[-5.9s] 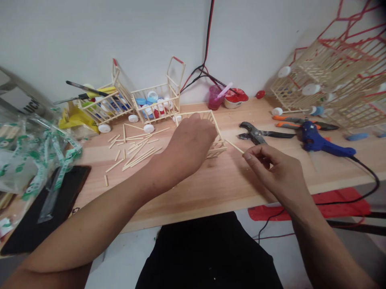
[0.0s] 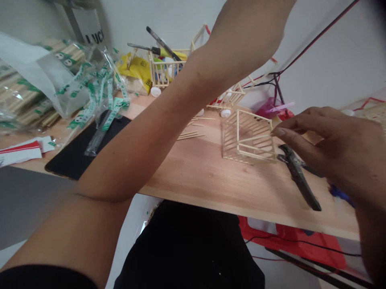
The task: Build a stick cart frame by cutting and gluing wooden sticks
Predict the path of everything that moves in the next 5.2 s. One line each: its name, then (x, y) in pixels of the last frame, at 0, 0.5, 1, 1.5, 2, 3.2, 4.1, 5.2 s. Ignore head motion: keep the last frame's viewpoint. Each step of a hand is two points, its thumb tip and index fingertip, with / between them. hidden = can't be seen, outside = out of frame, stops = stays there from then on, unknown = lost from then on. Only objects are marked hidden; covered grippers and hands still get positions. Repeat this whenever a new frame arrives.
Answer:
thin wooden stick: (258, 137) (271, 128) (316, 111) (380, 82) (371, 73) (322, 93) (291, 85) (290, 86)
blue hot glue gun: (339, 193) (339, 193) (339, 193) (339, 193) (339, 193) hidden (317, 123) (318, 123)
right hand: (278, 131)/(279, 133) (292, 121)/(290, 129) (345, 106)/(313, 132) outside/(338, 107) (359, 138)/(338, 131) unknown

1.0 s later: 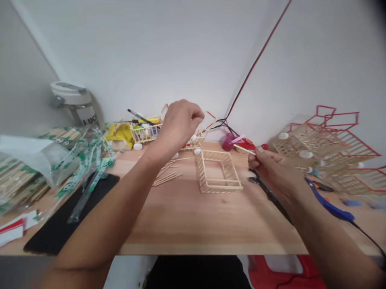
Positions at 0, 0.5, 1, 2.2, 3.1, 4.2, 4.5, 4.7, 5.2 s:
thin wooden stick: (245, 150) (257, 137) (247, 136) (234, 145) (222, 138) stops
blue hot glue gun: (326, 204) (326, 204) (326, 204) hidden (262, 151) stops
left hand: (201, 123)/(207, 122) (260, 147)/(258, 142) (258, 136)/(247, 139) (251, 140)/(236, 148) (232, 135)/(225, 141) stops
right hand: (254, 148)/(252, 163) (263, 139)/(251, 149) (280, 164)/(269, 159) unknown

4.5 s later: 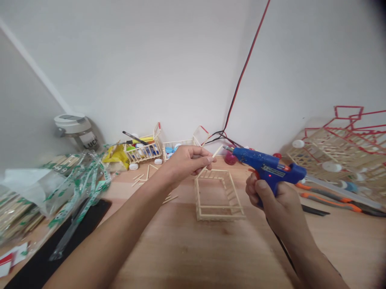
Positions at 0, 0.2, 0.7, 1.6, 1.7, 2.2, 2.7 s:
thin wooden stick: (210, 161) (210, 162) (210, 163) (210, 163) (210, 163) (210, 167) (189, 145)
blue hot glue gun: (268, 168) (268, 168) (269, 169) (273, 169) (276, 168) (279, 167) (260, 176)
left hand: (220, 158)/(215, 164) (218, 158)/(215, 163) (220, 160)/(215, 165) (217, 161)/(215, 165) (218, 162)/(214, 166) (219, 163)/(218, 168) (190, 139)/(191, 142)
right hand: (252, 176)/(253, 191) (252, 176)/(253, 192) (251, 176)/(255, 193) (255, 177)/(253, 188) (257, 176)/(255, 185) (258, 175)/(256, 183) (244, 187)/(245, 196)

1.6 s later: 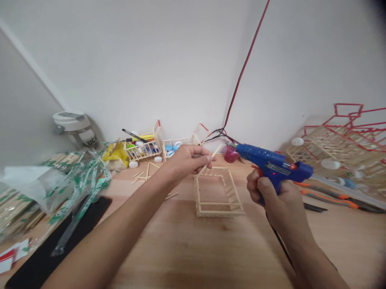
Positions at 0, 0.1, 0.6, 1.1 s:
thin wooden stick: (210, 160) (210, 160) (210, 164) (190, 142)
blue hot glue gun: (273, 165) (276, 164) (279, 163) (262, 172)
left hand: (217, 158)/(215, 162) (218, 159)/(214, 163) (219, 160)/(218, 165) (190, 136)/(191, 139)
right hand: (255, 173)/(252, 184) (257, 172)/(254, 181) (257, 172)/(255, 180) (244, 183)/(245, 192)

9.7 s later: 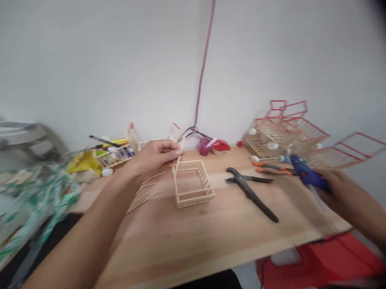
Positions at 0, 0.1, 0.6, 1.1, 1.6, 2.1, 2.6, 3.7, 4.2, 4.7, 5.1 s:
thin wooden stick: (179, 157) (181, 157) (190, 164) (201, 175) (203, 178) (203, 181) stops
blue hot glue gun: (309, 176) (316, 185) (306, 185) (294, 185) stops
left hand: (191, 153)/(184, 156) (192, 154)/(186, 157) (195, 166)/(191, 168) (198, 177)/(197, 182) (203, 180)/(203, 185) (203, 182)/(201, 187) stops

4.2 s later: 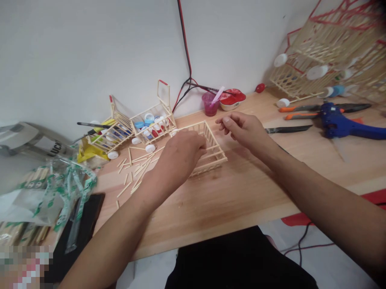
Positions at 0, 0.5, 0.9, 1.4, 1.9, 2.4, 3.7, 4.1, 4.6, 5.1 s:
left hand: (203, 149)/(203, 157) (201, 148)/(203, 156) (202, 148)/(203, 155) (204, 148)/(205, 155) (202, 150)/(203, 157) (184, 124)/(186, 138) (156, 141)/(163, 139) (155, 140)/(164, 139) (156, 140)/(163, 139) (153, 132)/(159, 136)
right hand: (222, 118)/(217, 124) (222, 117)/(218, 124) (223, 118)/(218, 124) (222, 118)/(218, 125) (222, 117)/(218, 125) (230, 113)/(224, 116) (193, 157)/(199, 159) (193, 157)/(199, 160) (191, 156)/(196, 154) (233, 160)/(217, 128)

